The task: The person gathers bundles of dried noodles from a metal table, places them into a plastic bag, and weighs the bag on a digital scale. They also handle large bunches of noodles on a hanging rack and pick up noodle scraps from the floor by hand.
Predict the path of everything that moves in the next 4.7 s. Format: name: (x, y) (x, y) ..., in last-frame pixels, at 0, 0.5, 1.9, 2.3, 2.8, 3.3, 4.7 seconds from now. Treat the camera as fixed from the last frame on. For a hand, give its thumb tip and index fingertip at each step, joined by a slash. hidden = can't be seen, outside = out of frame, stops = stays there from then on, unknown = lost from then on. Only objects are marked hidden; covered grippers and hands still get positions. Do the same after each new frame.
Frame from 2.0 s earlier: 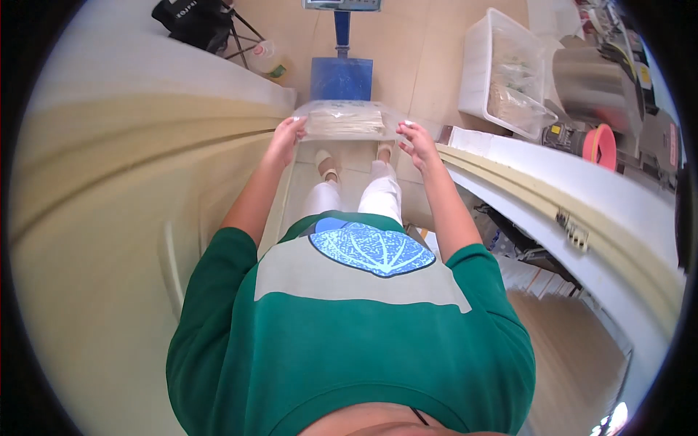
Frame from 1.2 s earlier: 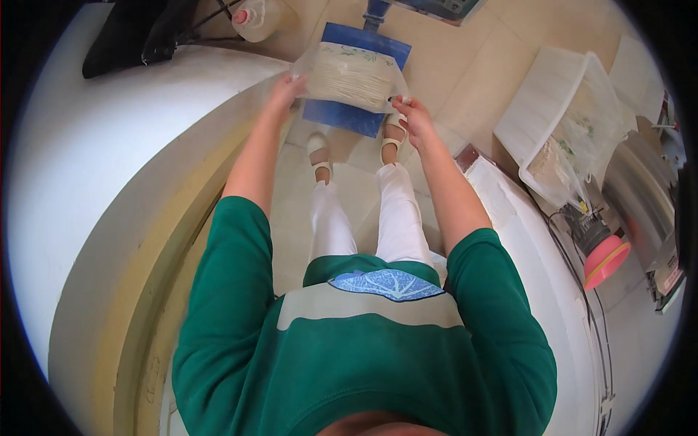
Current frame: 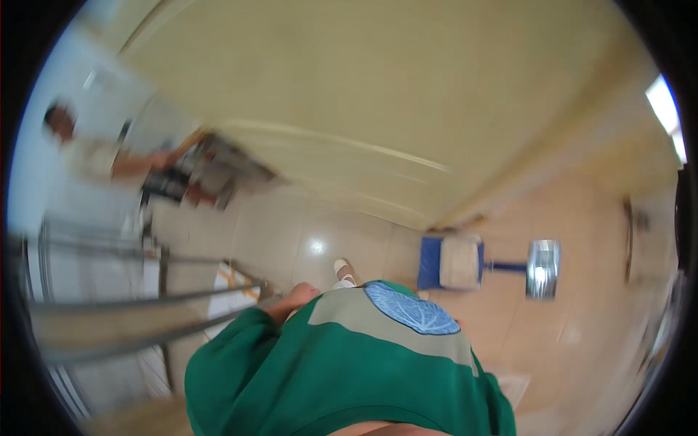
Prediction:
bunch of long dried noodles on rods: hidden (140, 341) (140, 341) (140, 341) hidden hidden (117, 338)
left hand: (317, 291)/(315, 295) (266, 262)/(268, 260) (170, 229)/(174, 230) (149, 225)/(151, 226) (162, 272)/(165, 275) (160, 281)/(162, 280) (79, 331)/(77, 328)
right hand: (445, 317)/(445, 326) (364, 237)/(366, 239) (175, 180)/(177, 182) (142, 188)/(142, 190) (168, 192)/(171, 193) (160, 204)/(162, 204) (138, 347)/(141, 347)

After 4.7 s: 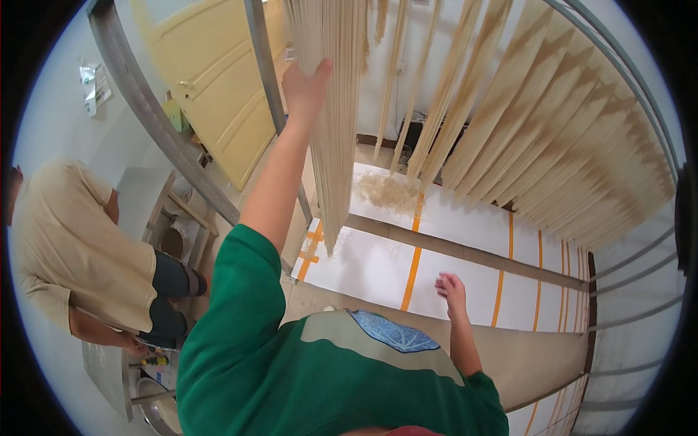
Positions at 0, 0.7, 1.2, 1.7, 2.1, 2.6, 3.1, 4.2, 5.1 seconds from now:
bunch of long dried noodles on rods: (334, 104) (321, 84) (335, 58) (324, 40) (341, 37) (387, 64) (381, 116) (224, 270) (128, 411)
left hand: (332, 64)/(316, 55) (337, 77)/(287, 53) (367, 68)/(332, 38) (357, 67)/(337, 44) (364, 84)/(359, 71) (391, 120)/(394, 100) (384, 163)/(387, 139) (274, 336)/(254, 320) (169, 403)/(144, 392)
right hand: (444, 277)/(441, 275) (390, 17)/(368, 18) (375, 0)/(323, 13) (312, 38)/(321, 11) (328, 32)/outside (365, 43)/(409, 16) (359, 105)/(401, 74) (202, 358)/(167, 308) outside/(96, 407)

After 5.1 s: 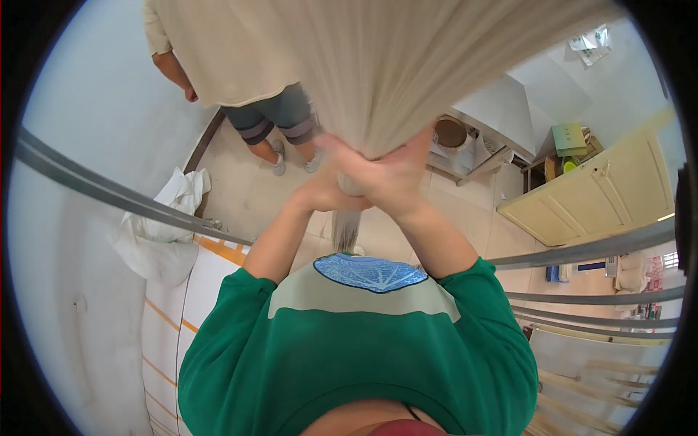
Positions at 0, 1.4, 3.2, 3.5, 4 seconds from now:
bunch of long dried noodles on rods: (365, 136) (264, 59) (217, 51) (203, 60) (183, 68)
left hand: (371, 203)/(382, 158) (282, 88)/(283, 59) (249, 84)/(252, 59) (235, 92)/(237, 71) (221, 91)/(219, 71)

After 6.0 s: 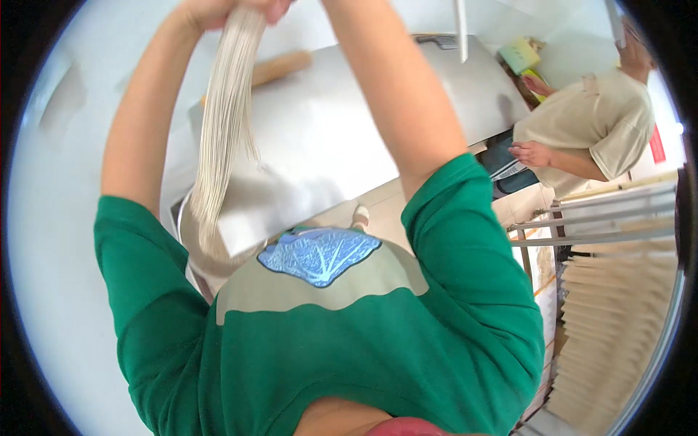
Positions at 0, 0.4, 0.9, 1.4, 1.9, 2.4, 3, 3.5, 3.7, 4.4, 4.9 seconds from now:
bunch of long dried noodles on rods: (240, 44) (367, 20) (416, 50) (415, 91) (359, 119) stops
left hand: (276, 13)/outside (347, 71)/(362, 54) (372, 118)/(385, 111) (394, 137)/(395, 125) (262, 292)/(258, 281) (301, 229)/(295, 210) (327, 221)/(311, 202) (315, 223)/(301, 203) (284, 225)/(272, 206) (267, 131)/(267, 129) (339, 68)/(343, 66)

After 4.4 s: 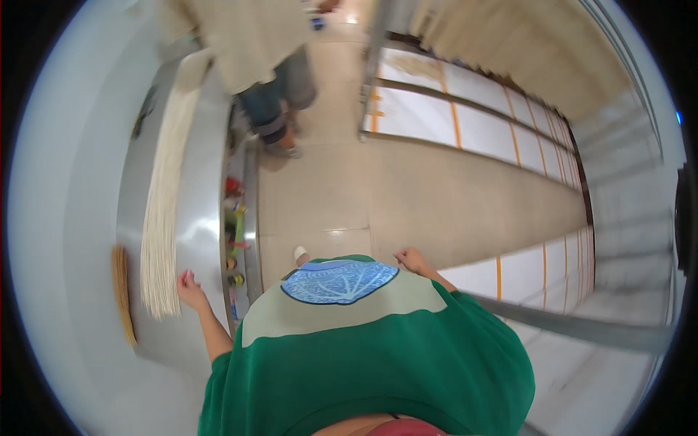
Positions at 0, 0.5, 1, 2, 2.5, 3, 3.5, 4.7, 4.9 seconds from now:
wheeled metal drying rack with white base: (485, 133) (485, 133) (485, 133) (474, 112) (492, 119) (501, 145) (497, 160) (498, 185) (501, 186)
left hand: (189, 273)/(188, 270) (167, 181)/(168, 174) (229, 184)/(230, 181) outside outside (383, 28)/(373, 16) (415, 130)/(413, 83) (421, 98)/(411, 59) (419, 114)/(410, 72)
right hand: (395, 255)/(401, 263) (384, 259)/(384, 269) (382, 274)/(381, 280) (333, 336)/(331, 337) (350, 292)/(347, 292) (378, 264)/(378, 267) (386, 163)/(435, 149) (440, 305)/(451, 323) (443, 312)/(451, 333)

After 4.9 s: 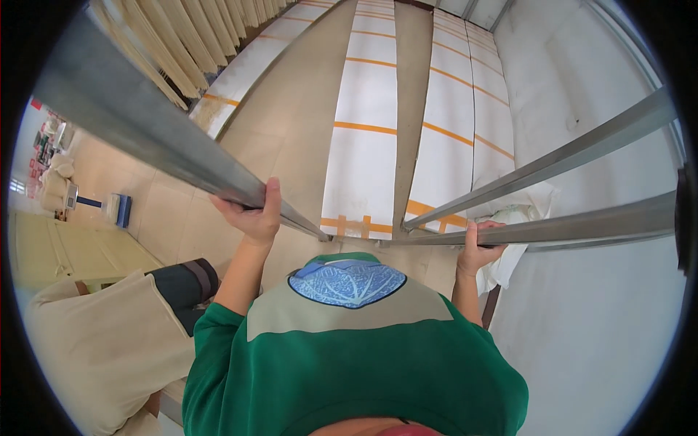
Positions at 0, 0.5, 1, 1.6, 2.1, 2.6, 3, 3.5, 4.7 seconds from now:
wheeled metal drying rack with white base: (368, 93) (367, 92) (367, 84) (398, 84) stops
left hand: (274, 179)/(224, 172) (283, 147)/(244, 137) (368, 178)/(328, 118) (261, 187)/(264, 181) (181, 233)/(176, 232) (230, 146)/(226, 154) (261, 140)/(260, 142) (246, 152)/(244, 157) outside
right hand: (473, 224)/(495, 225) (463, 195)/(484, 197) (520, 195)/(534, 203) (569, 256)/(575, 274) (468, 336)/(467, 339) (391, 199)/(386, 215) (380, 207)/(383, 212) (386, 102)/(386, 108) (389, 79)/(389, 83)

